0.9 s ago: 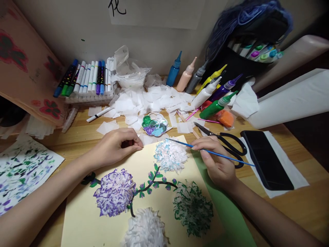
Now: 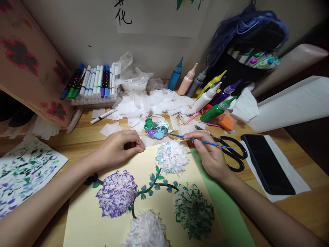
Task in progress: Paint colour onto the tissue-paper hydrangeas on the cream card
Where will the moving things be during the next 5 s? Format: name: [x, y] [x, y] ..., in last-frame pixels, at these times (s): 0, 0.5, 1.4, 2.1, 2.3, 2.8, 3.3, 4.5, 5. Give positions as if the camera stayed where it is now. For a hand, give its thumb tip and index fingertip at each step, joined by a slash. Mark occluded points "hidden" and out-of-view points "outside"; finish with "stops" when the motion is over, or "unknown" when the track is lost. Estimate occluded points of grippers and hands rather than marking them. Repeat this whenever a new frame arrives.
thin blue paintbrush: [201, 141] [225, 158] [220, 158] [226, 159] [228, 155] [199, 136] [199, 136] [211, 133] [212, 133]
right hand: [196, 140]/[185, 138] [217, 156]/[212, 158] [210, 156]/[204, 157] [215, 156]/[208, 158] [217, 151]/[210, 153] [195, 134]/[185, 136] [195, 135]/[186, 136] [206, 130]/[204, 136] [208, 129]/[206, 136]

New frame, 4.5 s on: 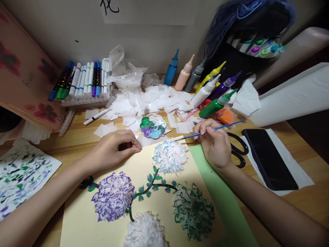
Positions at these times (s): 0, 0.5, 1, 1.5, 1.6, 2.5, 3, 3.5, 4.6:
thin blue paintbrush: [209, 130] [210, 131] [213, 129] [198, 133] [206, 132] [210, 127] [212, 129] [201, 128] [216, 138]
right hand: [204, 127]/[202, 134] [206, 126]/[204, 133] [206, 126]/[200, 130] [195, 129]/[186, 133] [202, 127]/[194, 132] [209, 120]/[204, 128] [211, 119]/[207, 129] [198, 125]/[190, 130] [211, 134]/[204, 137]

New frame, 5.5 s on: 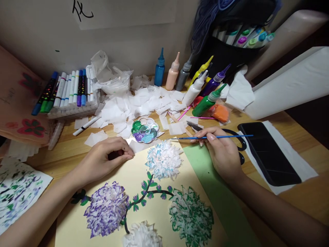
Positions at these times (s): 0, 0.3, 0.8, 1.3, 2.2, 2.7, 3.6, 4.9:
thin blue paintbrush: [211, 137] [216, 137] [213, 139] [214, 139] [213, 138] [213, 137] [190, 131] [221, 143]
right hand: [205, 133]/[198, 137] [210, 132]/[203, 137] [207, 133]/[202, 139] [208, 133]/[203, 140] [209, 133]/[202, 139] [209, 132]/[203, 138] [187, 127]/[176, 131] [211, 139]/[208, 145]

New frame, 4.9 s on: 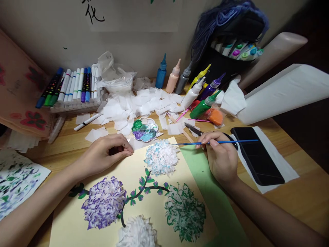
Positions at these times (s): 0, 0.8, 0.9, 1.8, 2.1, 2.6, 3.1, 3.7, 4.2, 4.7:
thin blue paintbrush: [215, 143] [207, 141] [209, 140] [186, 133] [200, 136] [210, 144] [206, 142] [207, 140] [208, 141] [186, 130]
right hand: [206, 139]/[203, 144] [202, 138]/[197, 141] [203, 138]/[197, 141] [180, 133]/[173, 135] [193, 134]/[186, 137] [204, 140]/[199, 144] [202, 138]/[196, 141] [204, 137]/[199, 139] [206, 137]/[202, 140] [178, 128]/[171, 133]

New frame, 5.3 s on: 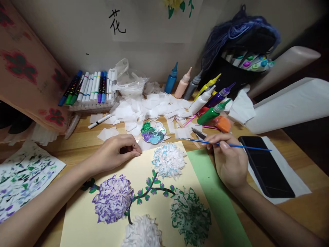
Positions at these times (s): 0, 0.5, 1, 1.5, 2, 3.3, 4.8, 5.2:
thin blue paintbrush: [224, 144] [226, 152] [224, 151] [193, 138] [195, 138] [228, 157] [189, 135] [226, 153]
right hand: [218, 140]/[210, 143] [217, 147]/[211, 152] [219, 146]/[212, 151] [185, 135]/[178, 140] [189, 136]/[181, 139] [218, 153]/[212, 157] [185, 134]/[177, 138] [214, 148]/[204, 154]

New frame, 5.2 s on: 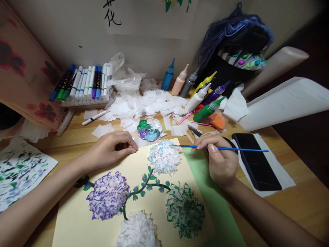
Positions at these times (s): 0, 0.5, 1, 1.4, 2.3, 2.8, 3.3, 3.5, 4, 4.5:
thin blue paintbrush: [220, 148] [230, 155] [223, 154] [214, 144] [224, 156] [221, 159] [226, 169] [221, 161] [209, 141] [183, 134]
right hand: [208, 144]/[199, 150] [209, 149]/[199, 154] [202, 149]/[194, 153] [198, 140]/[188, 143] [209, 152]/[200, 156] [207, 156]/[199, 159] [205, 162]/[196, 166] [204, 158]/[196, 161] [195, 139]/[186, 143] [173, 134]/[166, 138]

